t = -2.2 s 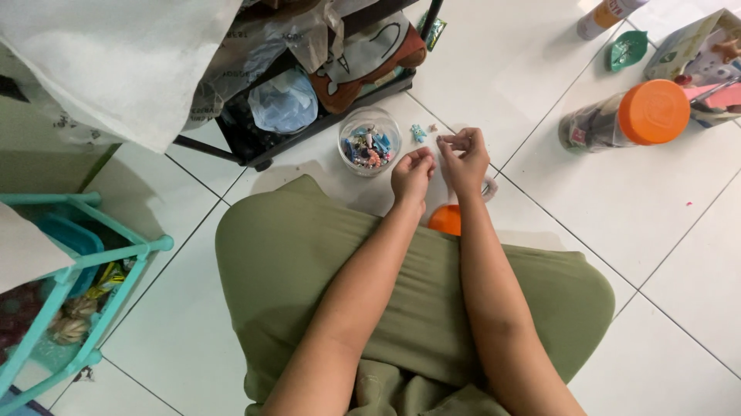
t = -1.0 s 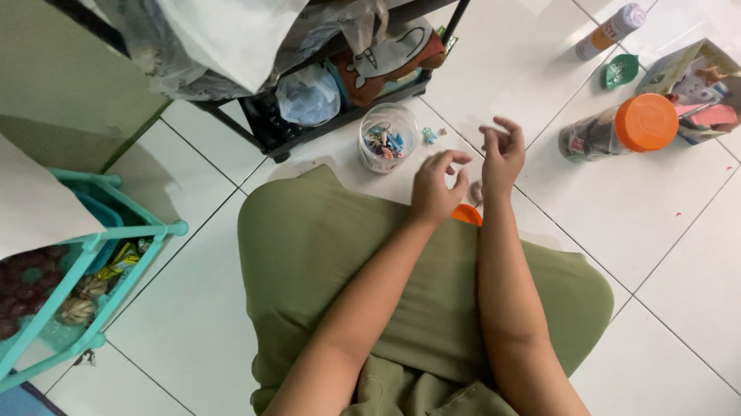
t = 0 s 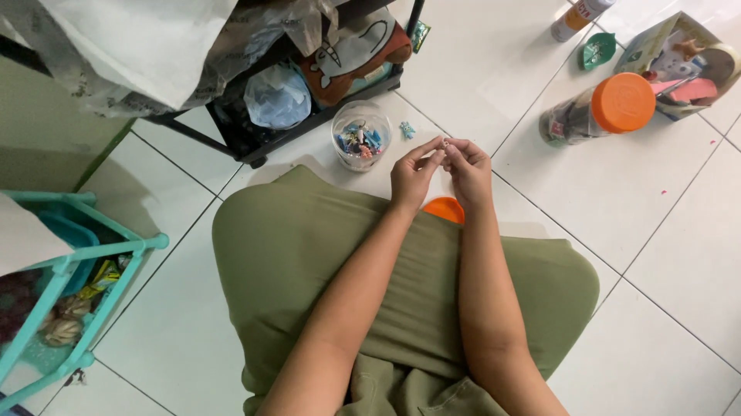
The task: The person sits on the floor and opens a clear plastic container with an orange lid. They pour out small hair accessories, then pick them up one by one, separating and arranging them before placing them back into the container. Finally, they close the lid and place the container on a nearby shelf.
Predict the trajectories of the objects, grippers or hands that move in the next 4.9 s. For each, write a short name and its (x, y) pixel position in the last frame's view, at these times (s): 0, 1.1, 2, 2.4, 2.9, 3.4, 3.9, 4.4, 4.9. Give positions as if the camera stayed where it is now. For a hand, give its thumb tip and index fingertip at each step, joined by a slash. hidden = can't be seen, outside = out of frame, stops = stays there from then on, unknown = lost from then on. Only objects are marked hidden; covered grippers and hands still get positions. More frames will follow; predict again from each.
small light blue hair clip: (406, 129) (433, 141) (379, 150) hidden hidden hidden hidden hidden hidden
pale pink hair tie: (477, 182) (477, 182) (477, 182) (477, 182) (477, 182) (467, 182) (478, 176) (425, 152) (365, 144)
left hand: (442, 153)/(440, 137) (415, 154)/(415, 151) (367, 161)/(358, 140) (420, 179)/(418, 166) (474, 201)/(478, 190) (465, 192)/(464, 173) (473, 184)/(470, 175) (411, 176)/(401, 157) (349, 174)/(315, 165)
right hand: (451, 147)/(447, 143) (427, 153)/(430, 153) (382, 158)/(384, 144) (431, 177)/(430, 159) (514, 201)/(519, 188) (485, 184)/(492, 185) (507, 185)/(510, 172) (444, 169)/(448, 159) (408, 163)/(418, 147)

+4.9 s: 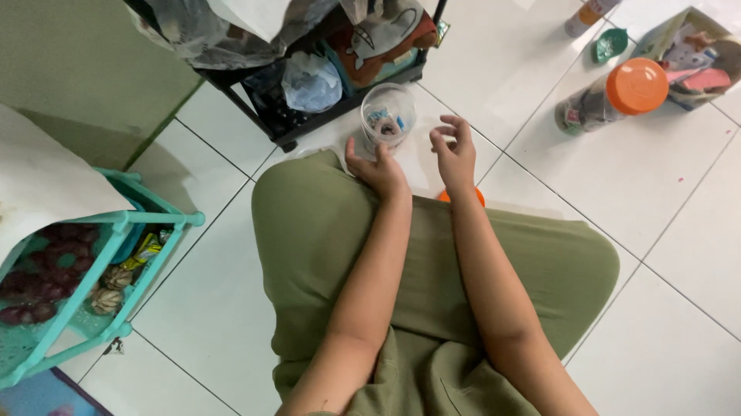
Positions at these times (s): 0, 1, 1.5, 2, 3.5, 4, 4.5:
clear plastic jar: (388, 118) (388, 118) (388, 118) (388, 118) (388, 118) (388, 118) (441, 139)
orange jar lid: (461, 198) (477, 169) (482, 171) (501, 175) (529, 161) (506, 174) (484, 115)
pale pink hair tie: (387, 128) (387, 128) (387, 128) (387, 128) (387, 128) (387, 128) (442, 139)
left hand: (381, 144)/(351, 137) (463, 152)/(463, 147) (471, 161)/(465, 155) (382, 133)/(368, 128) (507, 176)/(498, 140) (472, 158)/(475, 138) (409, 131)/(397, 110)
right hand: (434, 134)/(443, 121) (499, 174)/(504, 166) (500, 176)/(506, 169) (432, 151)/(457, 110) (534, 177)/(544, 165) (558, 184)/(524, 135) (451, 137)/(489, 76)

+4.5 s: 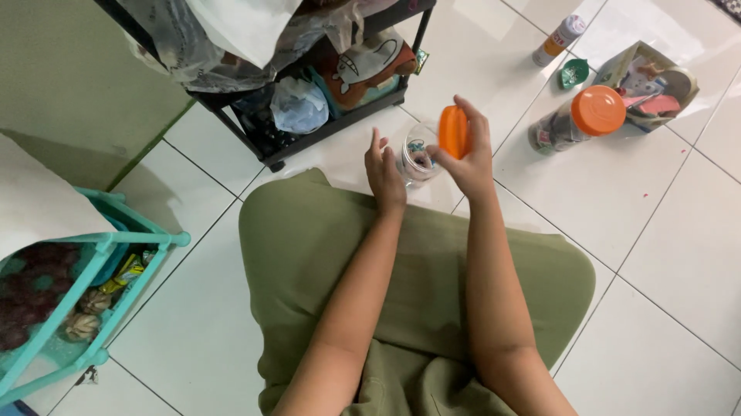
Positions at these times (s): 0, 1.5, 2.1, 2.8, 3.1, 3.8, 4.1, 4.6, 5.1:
clear plastic jar: (418, 157) (445, 168) (442, 175) (463, 196) (481, 200) (432, 27) outside outside outside
orange jar lid: (453, 133) (511, 171) (516, 174) (514, 190) (528, 181) outside hidden hidden hidden
left hand: (387, 148)/(376, 130) (410, 161)/(417, 137) (416, 180)/(415, 144) (435, 177)/(453, 183) (467, 223)/(453, 173) (350, 179)/outside unknown
right hand: (424, 153)/(456, 99) (481, 180)/(514, 135) (503, 173)/(518, 151) (461, 229)/(483, 194) (468, 238)/(504, 191) (370, 165)/outside unknown

